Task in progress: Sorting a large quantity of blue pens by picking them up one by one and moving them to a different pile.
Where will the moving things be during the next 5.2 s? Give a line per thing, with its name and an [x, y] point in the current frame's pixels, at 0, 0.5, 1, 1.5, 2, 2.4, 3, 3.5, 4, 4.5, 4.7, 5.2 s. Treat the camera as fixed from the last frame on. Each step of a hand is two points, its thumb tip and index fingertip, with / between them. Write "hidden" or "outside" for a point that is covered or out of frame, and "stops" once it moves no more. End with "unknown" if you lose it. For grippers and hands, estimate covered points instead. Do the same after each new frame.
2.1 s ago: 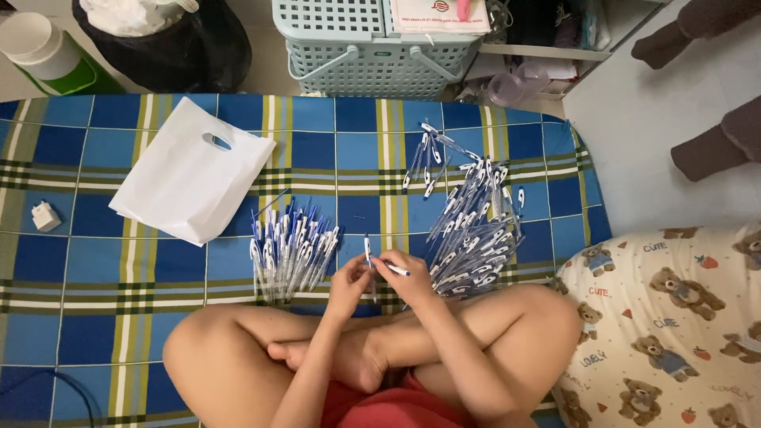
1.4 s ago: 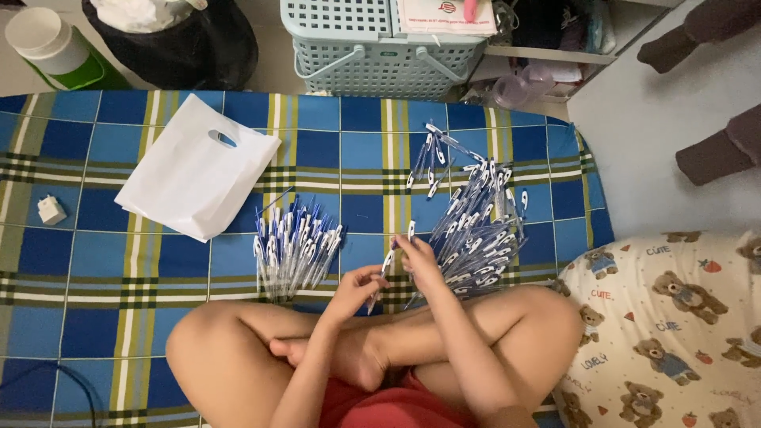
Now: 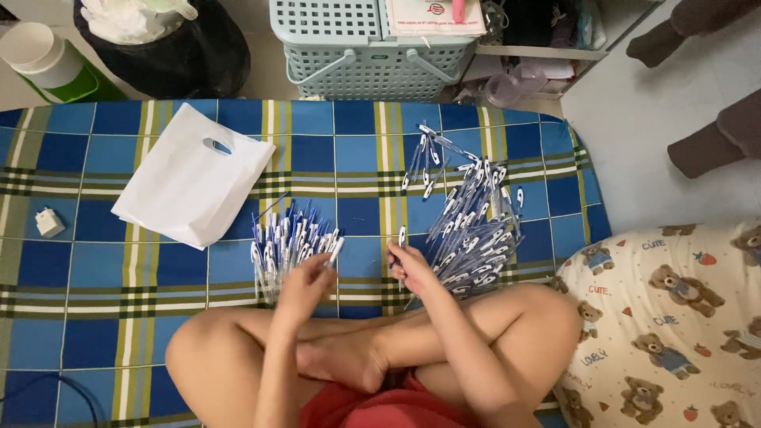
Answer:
blue pen with white clip: [401, 241] [392, 247] [384, 257] [368, 275] [389, 261] [476, 227] [410, 234] [419, 238] [405, 257] [393, 273] [401, 269] [402, 246]
clear blue pen with white clip: [332, 257] [359, 261] [348, 255] [350, 266] [334, 250] [268, 245] hidden hidden hidden hidden hidden hidden
clear blue pen with white clip: hidden hidden hidden hidden hidden hidden [401, 248] [374, 277] stops
left hand: [331, 274]/[337, 258] [358, 273]/[359, 259] [354, 267]/[347, 253] [359, 271]/[354, 265] [343, 260]/[347, 261] [271, 255]/[266, 243] [346, 261]/[344, 251] [378, 280]/[374, 258] [377, 279]/[370, 257] [377, 278]/[371, 260] [373, 278]/[370, 261] [379, 282]/[382, 268]
right hand: [388, 241]/[386, 249] [377, 246]/[373, 256] [368, 272]/[373, 270] [359, 281]/[367, 288] [378, 271]/[390, 275] [467, 225]/[482, 236] [397, 242]/[405, 251] [403, 233]/[391, 246] [379, 260]/[383, 259] [372, 270]/[375, 269] [372, 267]/[376, 268] [379, 246]/[379, 251]

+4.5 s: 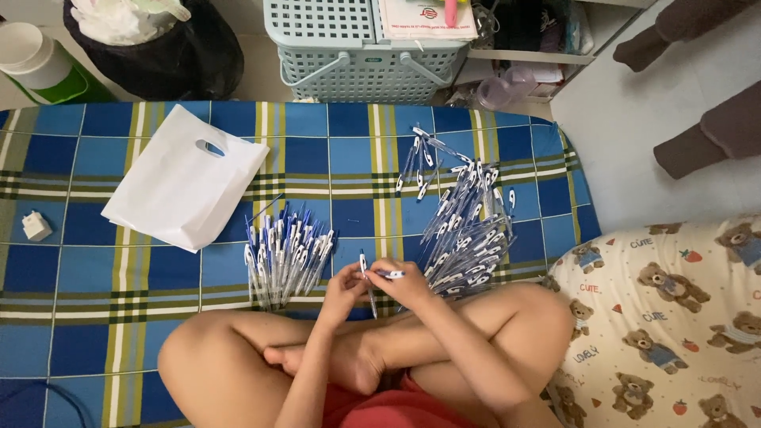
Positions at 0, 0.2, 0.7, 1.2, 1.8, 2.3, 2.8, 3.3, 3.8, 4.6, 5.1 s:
blue pen with white clip: [389, 275] [396, 271] [397, 248] [418, 241] [420, 238] [387, 253] [400, 243] [390, 247] [376, 263] [422, 246] [391, 265]
clear blue pen with white clip: [366, 278] [365, 278] [369, 281] [369, 277] [361, 278] [356, 268] [326, 270] [342, 272] [355, 273] [281, 238] hidden
left hand: [372, 280]/[366, 263] [368, 280]/[365, 263] [374, 284]/[377, 270] [364, 286]/[370, 274] [361, 283]/[372, 270] [349, 275]/[360, 265] [328, 282]/[329, 272] [349, 277]/[353, 270] [365, 277]/[366, 269] [295, 244]/[279, 230] [384, 268]/[385, 265]
right hand: [367, 272]/[371, 271] [368, 269]/[372, 270] [374, 248]/[374, 253] [404, 236]/[396, 236] [407, 226]/[398, 227] [368, 254]/[367, 265] [386, 242]/[383, 250] [377, 261]/[370, 251] [361, 267]/[366, 264] [414, 257]/[426, 270] [386, 282]/[390, 286]

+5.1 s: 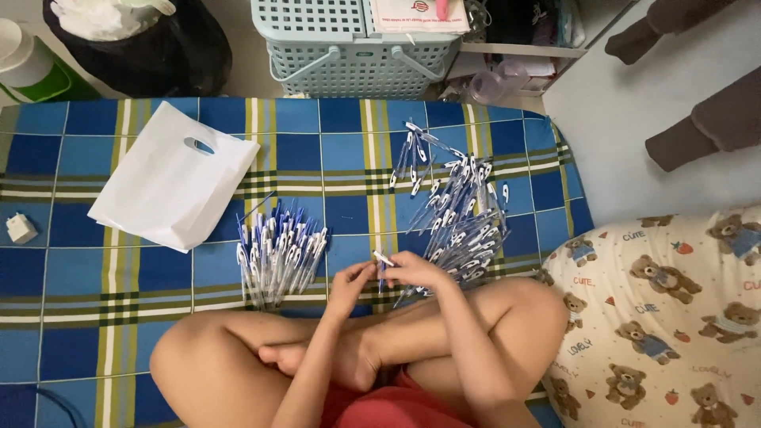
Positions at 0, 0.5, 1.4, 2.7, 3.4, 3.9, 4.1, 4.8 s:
blue pen with white clip: [385, 260] [381, 257] [418, 228] [397, 249] [376, 274] [382, 244] [384, 242] [414, 230]
clear blue pen with white clip: [382, 275] [376, 266] [267, 247] hidden hidden hidden hidden hidden
clear blue pen with white clip: hidden hidden hidden [343, 264] [347, 269] [358, 279] [359, 279] [356, 270]
left hand: [379, 264]/[380, 261] [377, 275]/[375, 261] [278, 257]/[264, 244] [349, 263]/[334, 245] [351, 269]/[344, 250] [365, 284]/[366, 278] [365, 285]/[367, 281] [363, 277]/[366, 259]
right hand: [380, 278]/[385, 282] [372, 272]/[381, 277] [408, 232]/[419, 243] [376, 249]/[372, 252] [357, 267]/[356, 266] [365, 251]/[364, 256] [362, 252]/[365, 256] [400, 226]/[393, 226]

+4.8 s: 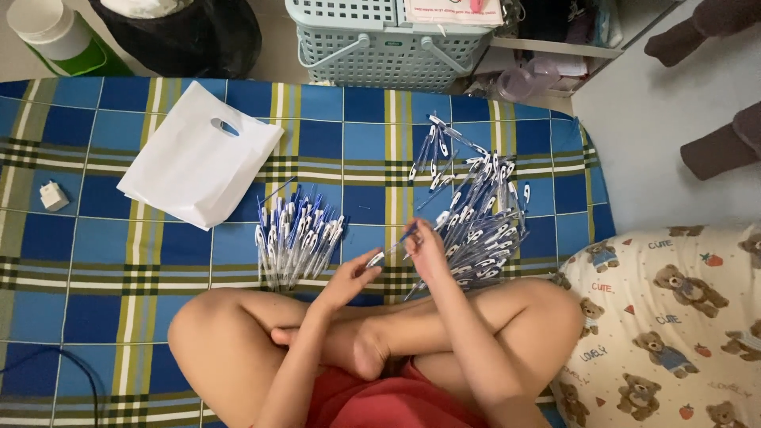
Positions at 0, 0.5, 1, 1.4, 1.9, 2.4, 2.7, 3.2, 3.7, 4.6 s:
blue pen with white clip: [433, 226] [439, 225] [411, 235] [414, 235] [401, 233] [385, 237] [421, 208] [436, 208] [370, 267] [405, 238]
clear blue pen with white clip: [372, 262] [368, 259] [361, 254] [346, 242] [364, 260] [355, 251] [306, 224] hidden hidden hidden
clear blue pen with white clip: hidden hidden hidden hidden hidden hidden hidden hidden [350, 238] [359, 253]
left hand: [379, 268]/[383, 251] [369, 264]/[379, 253] [357, 264]/[369, 253] [349, 252]/[351, 243] [369, 266]/[373, 264] [364, 255]/[363, 251] [302, 228]/[300, 220] [311, 230]/[299, 216] [356, 241]/[336, 219] [357, 255]/[353, 226]
right hand: [419, 220]/[412, 220] [439, 217]/[434, 215] [391, 234]/[389, 240] [396, 234]/[393, 241] [385, 244]/[381, 233] [373, 243]/[378, 236] [417, 215]/[419, 208] [426, 218]/[432, 220] [367, 274]/[370, 264] [380, 238]/[382, 236]

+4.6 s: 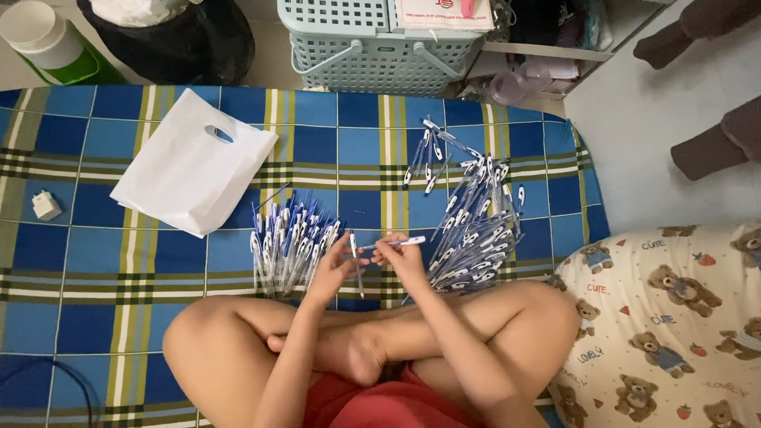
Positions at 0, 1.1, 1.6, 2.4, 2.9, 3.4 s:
blue pen with white clip: [402, 243] [383, 267] [390, 258] [392, 237] [399, 230] [423, 229]
left hand: [354, 261]/[350, 231] [352, 266]/[351, 239] [355, 266]/[356, 237] [368, 263]/[372, 251] [367, 260]/[375, 252] [370, 260]/[378, 262]
right hand: [377, 243]/[379, 241] [363, 264]/[362, 263] [363, 255]/[369, 256] [373, 242]/[377, 248] [378, 235]/[374, 234] [405, 229]/[404, 229]

